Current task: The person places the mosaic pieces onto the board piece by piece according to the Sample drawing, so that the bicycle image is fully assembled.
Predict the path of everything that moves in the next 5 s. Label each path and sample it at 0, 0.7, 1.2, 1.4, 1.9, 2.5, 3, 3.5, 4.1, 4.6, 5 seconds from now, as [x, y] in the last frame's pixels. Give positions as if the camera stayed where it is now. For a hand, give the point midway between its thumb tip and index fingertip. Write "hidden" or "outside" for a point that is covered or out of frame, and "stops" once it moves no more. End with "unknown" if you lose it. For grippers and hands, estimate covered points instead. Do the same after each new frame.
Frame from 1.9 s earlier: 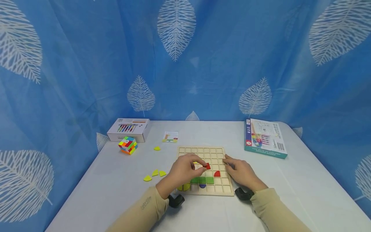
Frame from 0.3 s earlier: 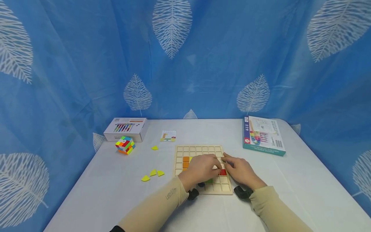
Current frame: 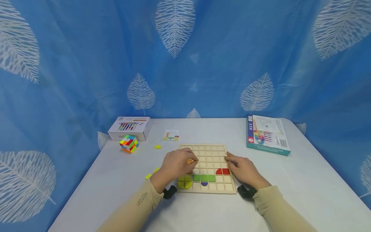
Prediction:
left hand: [199, 164] [152, 179] [155, 177] stops

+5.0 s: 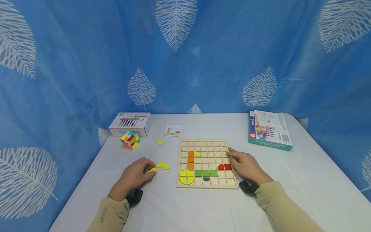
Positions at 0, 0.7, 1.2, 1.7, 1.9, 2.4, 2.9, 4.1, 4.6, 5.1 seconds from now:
yellow quarter-circle mosaic piece: [153, 169] [158, 169] [180, 175] [212, 174] [218, 175] [220, 173] stops
left hand: [156, 172] [161, 171] [184, 177] [217, 176] [223, 178] [224, 175] [227, 177] [224, 178] [211, 162] [159, 159]

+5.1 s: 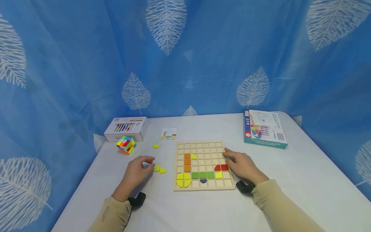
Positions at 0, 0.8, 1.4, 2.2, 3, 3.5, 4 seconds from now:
yellow quarter-circle mosaic piece: [157, 168] [157, 167] [157, 166] [157, 166] [158, 166] [160, 166] [168, 164]
left hand: [156, 163] [158, 169] [156, 168] [157, 168] [158, 168] [159, 168] [169, 166]

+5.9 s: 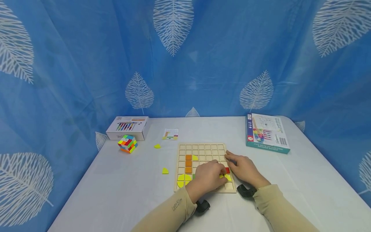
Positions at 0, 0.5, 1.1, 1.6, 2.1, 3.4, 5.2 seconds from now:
yellow quarter-circle mosaic piece: [157, 146] [157, 146] [157, 146] [157, 146] [157, 146] [158, 149] [164, 148]
left hand: [228, 179] [229, 189] [227, 185] [178, 147] [156, 147] [159, 149] [165, 149]

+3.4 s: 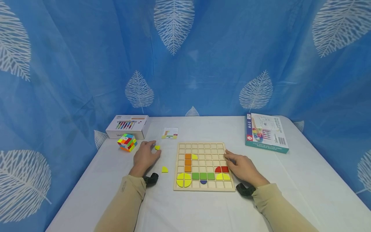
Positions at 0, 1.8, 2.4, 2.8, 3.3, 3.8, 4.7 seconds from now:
yellow quarter-circle mosaic piece: [158, 148] [164, 147] [205, 175] [218, 186] [222, 186] stops
left hand: [159, 147] [165, 148] [206, 176] [220, 189] [225, 190] stops

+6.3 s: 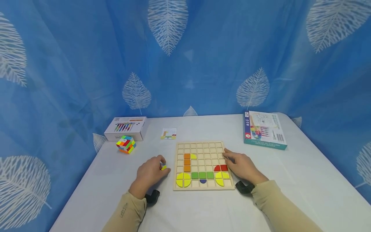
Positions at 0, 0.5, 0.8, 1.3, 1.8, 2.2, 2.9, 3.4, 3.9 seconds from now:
yellow quarter-circle mosaic piece: [164, 168] [166, 169] [166, 169] [166, 168] [169, 168] [175, 167] [211, 184] [227, 183] hidden
left hand: [168, 169] [167, 170] [166, 170] [167, 170] [169, 170] [176, 169] [212, 186] [228, 187] unknown

